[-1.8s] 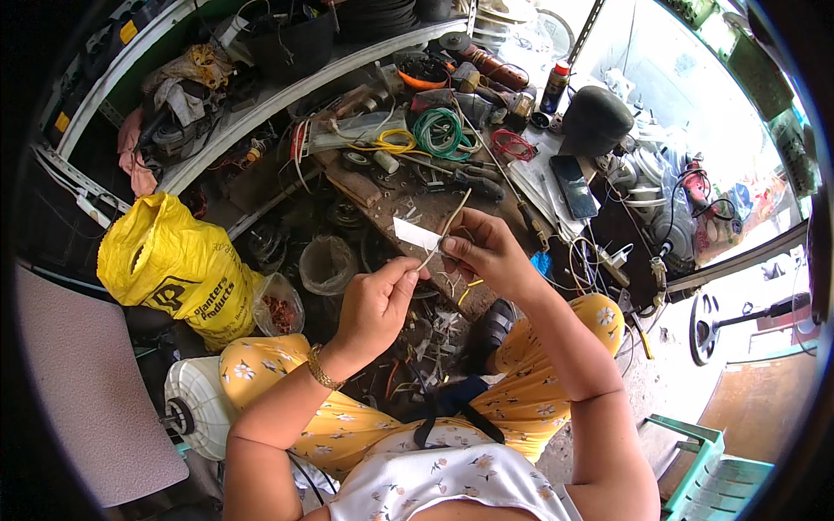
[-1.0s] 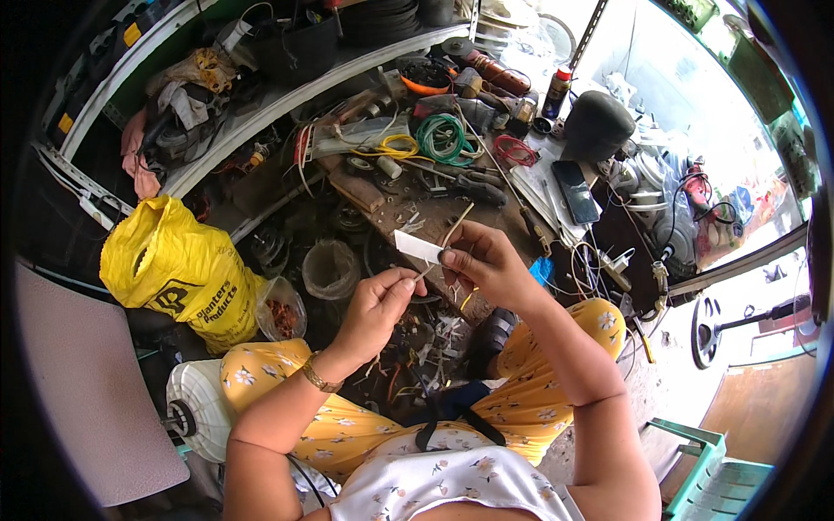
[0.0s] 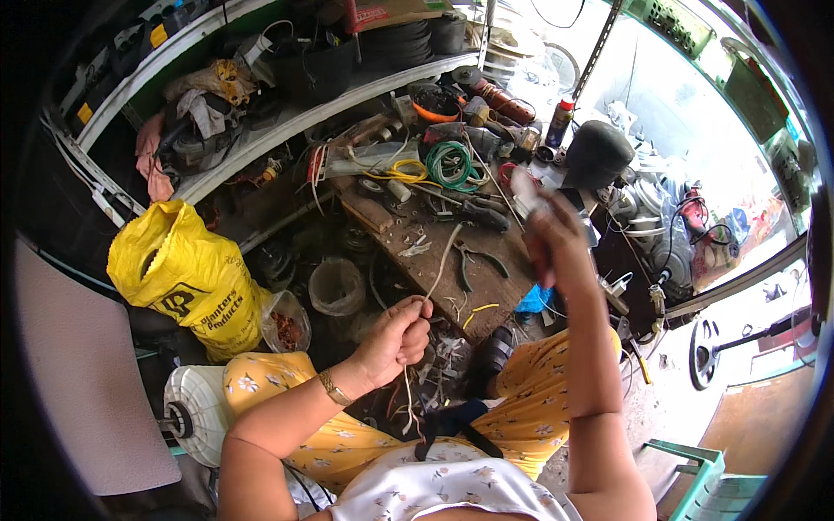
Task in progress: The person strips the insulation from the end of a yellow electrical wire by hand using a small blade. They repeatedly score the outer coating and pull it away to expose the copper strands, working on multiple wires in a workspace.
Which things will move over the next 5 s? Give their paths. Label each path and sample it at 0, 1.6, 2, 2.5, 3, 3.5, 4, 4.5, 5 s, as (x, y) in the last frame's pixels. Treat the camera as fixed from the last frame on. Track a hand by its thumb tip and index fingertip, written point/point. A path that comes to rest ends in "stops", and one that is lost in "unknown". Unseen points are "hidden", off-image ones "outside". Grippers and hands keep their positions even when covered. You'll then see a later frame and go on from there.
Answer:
red-handled utility knife: (536, 224) (483, 242) (475, 222) (483, 240) stops
white insulated wire: (426, 300) (430, 297) (424, 303) (435, 252) (429, 273) (429, 280) (454, 298) (446, 318) hidden
left hand: (419, 304)/(426, 316) (427, 287)/(431, 309) (421, 276)/(430, 288) (414, 263)/(417, 246) (418, 269)/(415, 271) (417, 278)/(415, 279) (414, 276)/(407, 278) (397, 263)/(395, 269) (406, 349)/(406, 351)
right hand: (537, 215)/(531, 200) (485, 241)/(479, 231) (479, 236)/(481, 222) (447, 263)/(449, 262) (437, 282)/(439, 273) (435, 282)/(432, 286) (463, 258)/(456, 263) (576, 191)/(573, 200) (688, 191)/(684, 198)

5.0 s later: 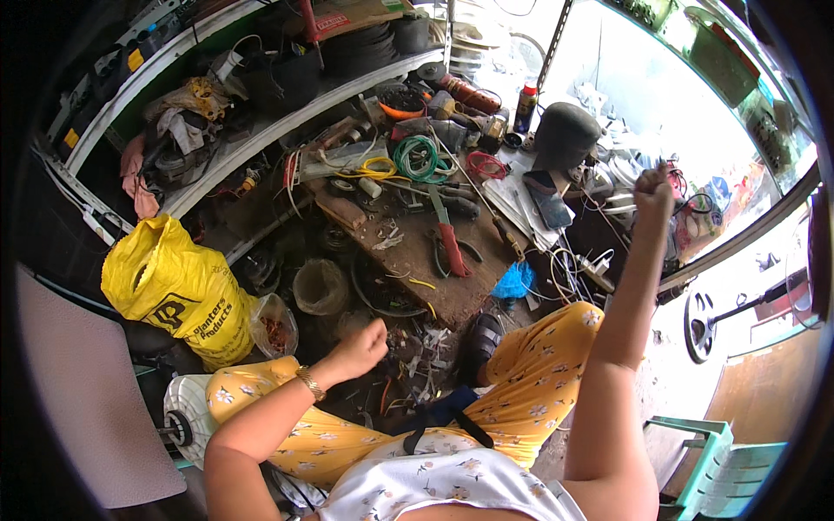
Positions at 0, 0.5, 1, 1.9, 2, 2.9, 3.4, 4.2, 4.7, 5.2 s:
bare copper strands: (475, 237) (477, 237) (375, 232) (361, 236) (354, 242) (407, 239) (373, 257) (389, 259) (390, 283) (404, 310)
left hand: (380, 340)/(380, 343) (453, 324)/(456, 301) (353, 241)/(366, 253) (359, 235)/(376, 230) (344, 228)/(358, 221) (395, 262)/(410, 274) (352, 248)/(373, 241) (386, 261)/(397, 251) (390, 280)/(397, 299) (395, 315)/(401, 316)
right hand: (650, 156)/(647, 163) (523, 135)/(515, 140) (417, 248)/(398, 229) (386, 253)/(380, 253) (388, 260)/(385, 257) (443, 216)/(442, 208) (393, 275)/(380, 258) (403, 264)/(400, 254) (404, 284)/(391, 269) (420, 309)/(419, 302)

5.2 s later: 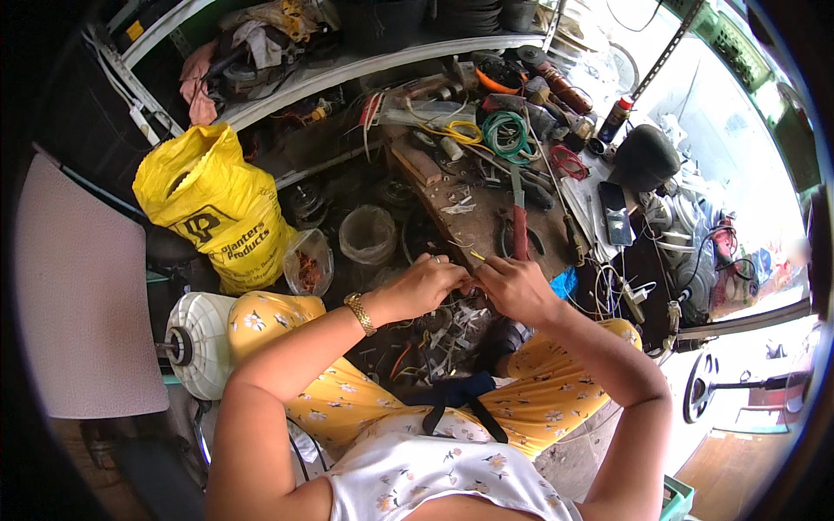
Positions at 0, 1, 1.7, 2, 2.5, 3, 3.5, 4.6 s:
yellow wire: (463, 132) (463, 132) (459, 130) (479, 112) (479, 183) (487, 207) (473, 171) (485, 193)
yellow wire: (456, 134) (456, 134) (452, 133) (477, 114) (480, 183) (487, 210) (473, 171) (486, 197)
left hand: (458, 284)/(463, 287) (365, 213)/(366, 213) (412, 214)/(420, 200) (412, 174)/(403, 137) (468, 174)/(464, 145) (476, 180)/(464, 180) (446, 155)/(443, 166) (478, 169)/(471, 177)
right hand: (485, 285)/(487, 278) (522, 214)/(507, 205) (468, 144)/(468, 139) (487, 121)/(490, 125) (507, 177)/(485, 188) (516, 169)/(504, 185) (503, 170)/(478, 175) (509, 192)/(519, 192)

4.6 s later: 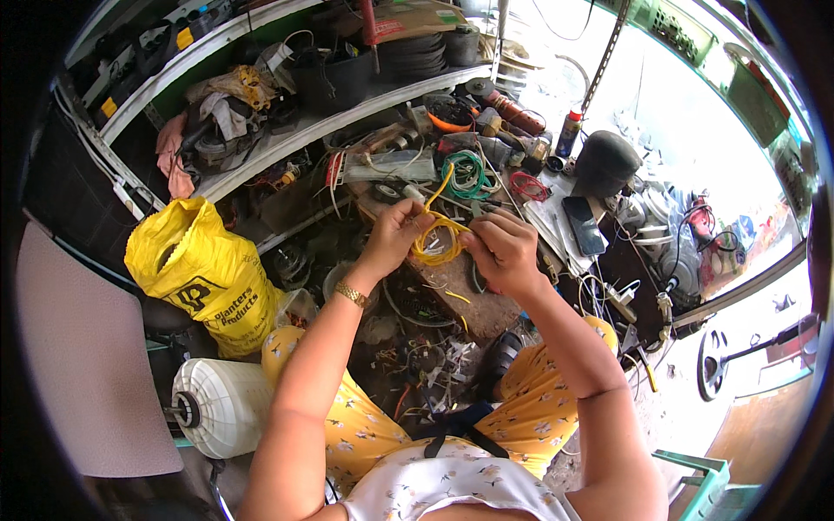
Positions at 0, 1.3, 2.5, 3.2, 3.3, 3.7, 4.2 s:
yellow wire: (438, 241) (429, 244) (440, 258) (436, 235) (438, 234) (427, 239) (378, 237)
yellow wire: (438, 245) (430, 251) (442, 268) (436, 239) (437, 236) (425, 244) (378, 237)
left hand: (433, 217)/(429, 225) (419, 209)/(415, 220) (437, 231)/(430, 238) (430, 227)/(424, 231) (436, 231)/(428, 233) (418, 213)/(413, 217) (328, 185)/(343, 193)
right hand: (462, 234)/(471, 232) (450, 231)/(457, 250) (438, 240)/(444, 236) (433, 247)/(435, 237) (437, 249)/(439, 245) (455, 243)/(436, 240) (463, 264)/(465, 280)

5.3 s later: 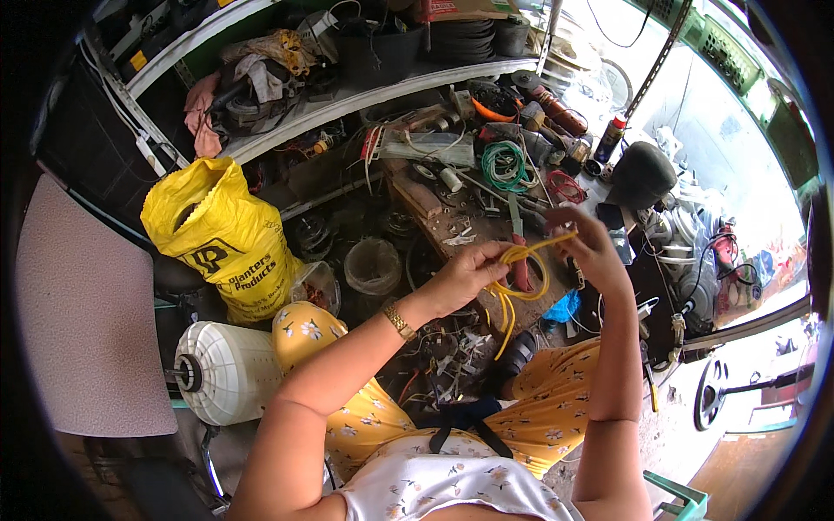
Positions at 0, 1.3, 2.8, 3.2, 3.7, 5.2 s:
yellow wire: (521, 270) (517, 233) (465, 273) (485, 234) (502, 222) (593, 171)
yellow wire: (521, 276) (516, 225) (463, 272) (494, 203) (485, 158) (509, 186)
left hand: (508, 268)/(522, 255) (467, 218)/(473, 226) (430, 199)/(442, 213) (374, 170)/(380, 174) (439, 165)/(424, 157) (543, 118)/(535, 86)
right hand: (554, 229)/(551, 219) (599, 215)/(568, 233) (488, 263)/(485, 272) (589, 199)/(572, 207) (583, 158)/(564, 157) (610, 180)/(597, 190)

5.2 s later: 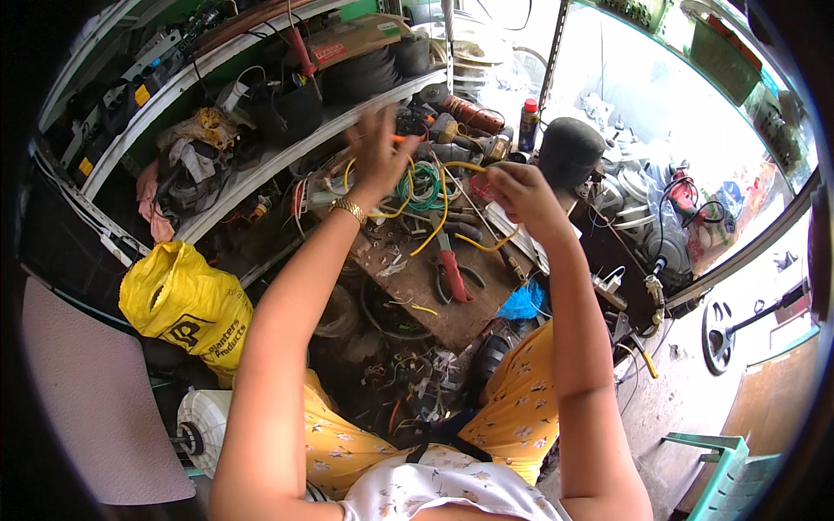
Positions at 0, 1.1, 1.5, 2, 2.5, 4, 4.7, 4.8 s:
red-handled utility knife: (448, 258) (448, 258) (448, 258) (448, 258) (448, 258) (448, 258) (438, 242) (455, 243)
yellow wire: (469, 167) (326, 300) (386, 363) (390, 360) (378, 342) (295, 245) (303, 263) (306, 267)
yellow wire: (397, 208) (354, 207) stops
left hand: (412, 130)/(394, 100) (290, 307)/(282, 304) (383, 372)/(396, 370) (378, 364)/(384, 356) (371, 346)/(375, 337) (290, 247)/(292, 241) (300, 265)/(302, 268) (304, 268)/(307, 271)
right hand: (489, 170)/(480, 184) (459, 302)/(452, 298) (433, 303)/(431, 300) (438, 291)/(440, 312) (420, 280)/(428, 296) (284, 513)/(300, 496) (437, 248)/(449, 238) (441, 237)/(449, 228)

